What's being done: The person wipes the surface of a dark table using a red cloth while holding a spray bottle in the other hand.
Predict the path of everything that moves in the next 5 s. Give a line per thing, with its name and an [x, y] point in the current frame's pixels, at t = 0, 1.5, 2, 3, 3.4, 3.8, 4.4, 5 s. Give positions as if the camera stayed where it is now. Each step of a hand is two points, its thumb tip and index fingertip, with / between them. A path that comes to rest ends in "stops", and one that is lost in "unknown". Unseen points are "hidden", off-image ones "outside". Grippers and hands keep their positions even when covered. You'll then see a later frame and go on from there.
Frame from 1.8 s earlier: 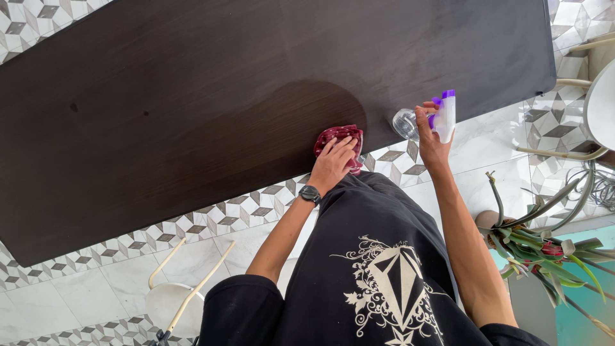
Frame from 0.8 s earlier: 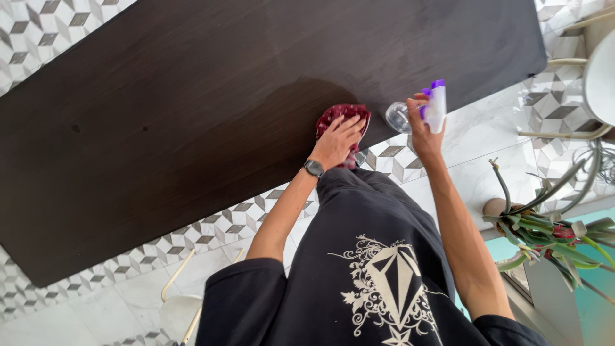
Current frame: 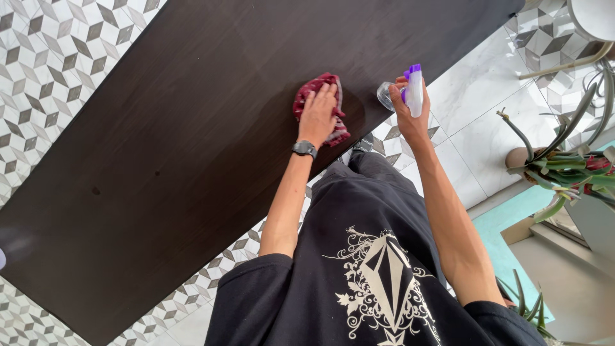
red patterned cloth: [320, 108] [339, 119] [338, 104] [338, 95] [361, 124] [356, 112] [305, 133] [366, 109]
clear spray bottle with white and purple head: [404, 93] [414, 86] [429, 68] [441, 62] stops
left hand: [334, 117]/[335, 98] [350, 118]/[344, 112] [351, 101]/[345, 93] [356, 98]/[353, 90] [380, 134]/[379, 128] [374, 120]/[370, 115] [319, 131]/[312, 126] [381, 113]/[379, 108]
right hand: [390, 86]/[398, 80] [402, 86]/[403, 81] [417, 67]/[419, 62] [427, 63]/[430, 53] stops

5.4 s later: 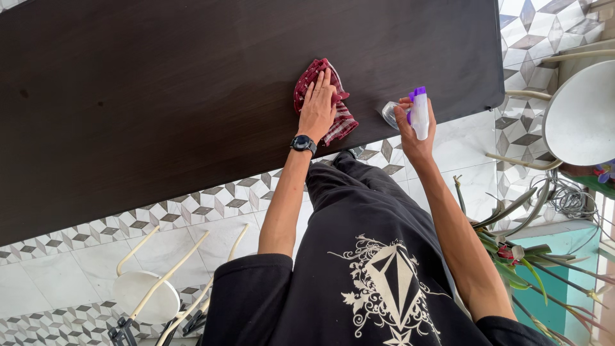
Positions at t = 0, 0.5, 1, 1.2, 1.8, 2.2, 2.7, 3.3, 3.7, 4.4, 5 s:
red patterned cloth: [322, 100] [338, 133] [335, 103] [343, 110] [317, 106] [370, 102] [360, 117] [390, 91] [384, 132] [391, 95] [358, 117]
clear spray bottle with white and purple head: [407, 113] [407, 113] [409, 112] [409, 113] [413, 116] [463, 111] [486, 109] [492, 114] [490, 112] [492, 115] [496, 114]
left hand: [333, 103]/[333, 94] [349, 154]/[350, 144] [353, 112]/[351, 103] [357, 127]/[360, 111] [331, 108]/[330, 104] [385, 118]/[390, 103] [370, 129]/[372, 125] [401, 105]/[406, 97] [385, 152]/[397, 142] [403, 108]/[407, 101] [367, 127]/[375, 116]
right hand: [396, 108]/[400, 106] [393, 107]/[399, 105] [396, 106]/[403, 101] [396, 106]/[402, 102] [402, 109]/[408, 103] [455, 102]/[457, 99] [481, 96]/[484, 94] [484, 102]/[482, 105] [484, 101]/[480, 103] [487, 102]/[483, 105] [489, 102]/[486, 104]

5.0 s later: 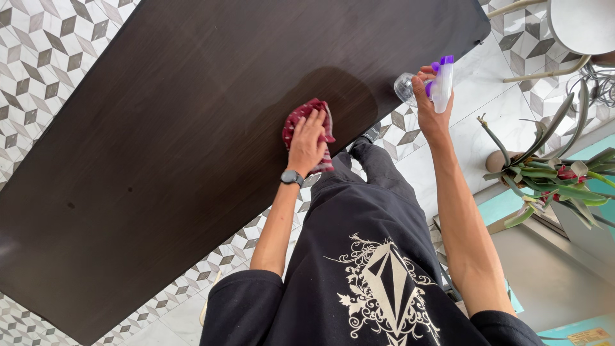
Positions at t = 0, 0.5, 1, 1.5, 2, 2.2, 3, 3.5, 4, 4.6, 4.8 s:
red patterned cloth: [308, 134] [319, 95] [332, 131] [299, 116] [311, 102] [329, 111] [308, 126] [346, 115] [304, 125] [352, 107] [338, 124]
clear spray bottle with white and purple head: [428, 86] [424, 88] [424, 88] [424, 90] [406, 105] [402, 106] [390, 108] [410, 81] [405, 85] [402, 80] [400, 82]
left hand: [321, 139]/[323, 127] [335, 93]/[336, 90] [346, 140]/[346, 138] [314, 110]/[310, 95] [326, 96]/[327, 97] [346, 109]/[346, 108] [317, 126]/[298, 105] [351, 120]/[346, 96] [310, 128]/[293, 107] [360, 114]/[357, 91] [346, 134]/[342, 112]
right hand: [413, 78]/[416, 79] [411, 81]/[413, 81] [411, 81]/[415, 78] [412, 83]/[414, 83] [391, 102]/[398, 95] [387, 104]/[393, 96] [377, 110]/[379, 104] [396, 80]/[400, 68] [392, 86]/[395, 75] [387, 83]/[391, 77] [387, 82]/[389, 79]

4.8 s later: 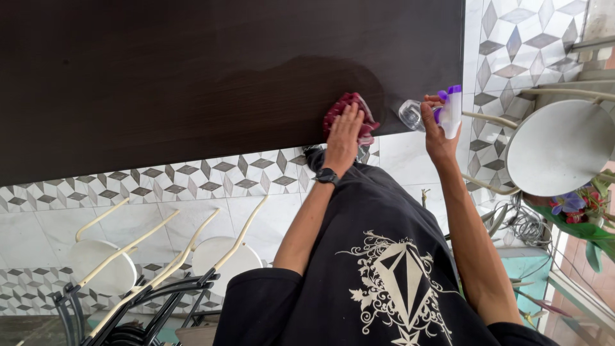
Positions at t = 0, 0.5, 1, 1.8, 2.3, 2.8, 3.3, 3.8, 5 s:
red patterned cloth: [350, 119] [332, 84] [362, 119] [368, 90] [361, 121] [373, 107] [387, 122] [338, 94] [395, 125]
clear spray bottle with white and purple head: [432, 113] [440, 117] [439, 119] [443, 124] [444, 124] [445, 127] [444, 128] [440, 128] [427, 170]
left hand: [351, 133]/[361, 110] [330, 88]/[337, 59] [358, 134]/[377, 114] [373, 99]/[389, 71] [357, 140]/[374, 117] [377, 117]/[393, 92] [382, 135]/[402, 117] [338, 97]/[346, 67] [390, 138]/[409, 125]
right hand: [423, 107]/[424, 105] [430, 109]/[432, 107] [431, 110]/[435, 106] [437, 111]/[435, 114] [438, 111]/[436, 115] [439, 114]/[438, 117] [440, 116]/[445, 113] [435, 116]/[440, 114] [421, 157]/[440, 149]

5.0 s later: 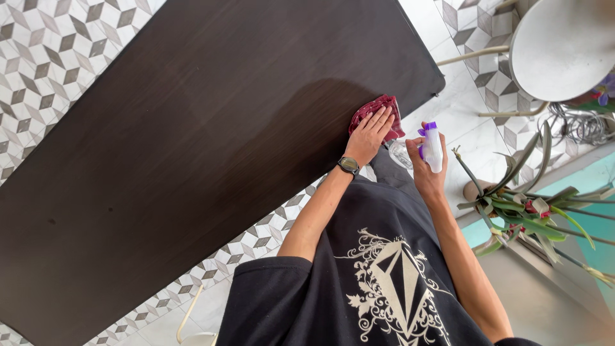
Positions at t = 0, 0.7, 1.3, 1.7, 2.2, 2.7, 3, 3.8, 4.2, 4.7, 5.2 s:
red patterned cloth: [378, 119] [317, 102] [384, 123] [345, 122] [342, 82] [343, 134] [313, 121] [375, 111] [307, 116] [320, 91] [356, 127]
clear spray bottle with white and purple head: [420, 150] [431, 154] [432, 157] [433, 155] [435, 153] [415, 149] [414, 152] [421, 151] [421, 150] [426, 155] [428, 154]
left hand: [380, 133]/[391, 113] [320, 102]/[319, 73] [386, 132]/[402, 113] [342, 126]/[352, 98] [344, 85]/[353, 58] [343, 150]/[349, 123] [316, 122]/[307, 95] [377, 121]/[384, 98] [309, 114]/[296, 90] [319, 90]/[320, 62] [357, 143]/[367, 119]
right hand: [407, 142]/[422, 125] [417, 145]/[429, 130] [422, 147]/[431, 136] [419, 149]/[428, 137] [420, 150]/[428, 138] [399, 149]/[404, 134] [398, 156]/[403, 141] [403, 153]/[408, 138] [404, 150]/[410, 142] [408, 156]/[411, 143] [409, 153]/[412, 139]

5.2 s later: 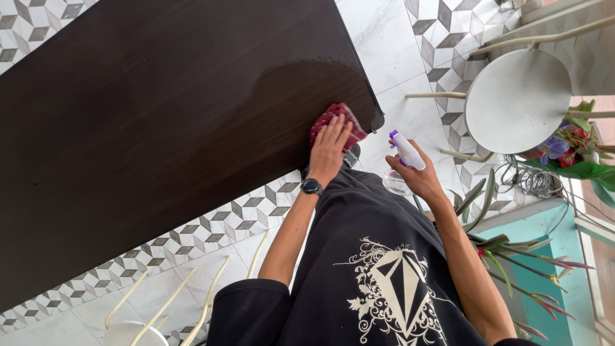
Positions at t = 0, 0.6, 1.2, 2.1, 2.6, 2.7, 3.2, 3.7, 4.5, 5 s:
red patterned cloth: [337, 128] [340, 93] [321, 128] [301, 125] [301, 115] [301, 114] [298, 106] [310, 112] [329, 117] [336, 121]
clear spray bottle with white and purple head: [404, 161] [404, 164] [395, 160] [386, 160] [355, 136] [345, 123] [311, 116] [281, 126] [245, 137] [250, 129]
left hand: [336, 144]/[349, 120] [338, 96]/[351, 69] [316, 140]/[340, 127] [303, 133]/[306, 105] [310, 124]/[307, 94] [311, 124]/[307, 94] [312, 148]/[289, 108] [302, 142]/[274, 101] [249, 124]/[240, 118] [257, 118]/[246, 105]
right hand: [386, 158]/[390, 145] [387, 159]/[394, 145] [377, 156]/[383, 142] [368, 158]/[373, 143] [339, 133]/[344, 117] [328, 119]/[332, 104] [294, 113]/[306, 99] [267, 131]/[280, 102] [314, 137]/[320, 110] [320, 144]/[327, 119]

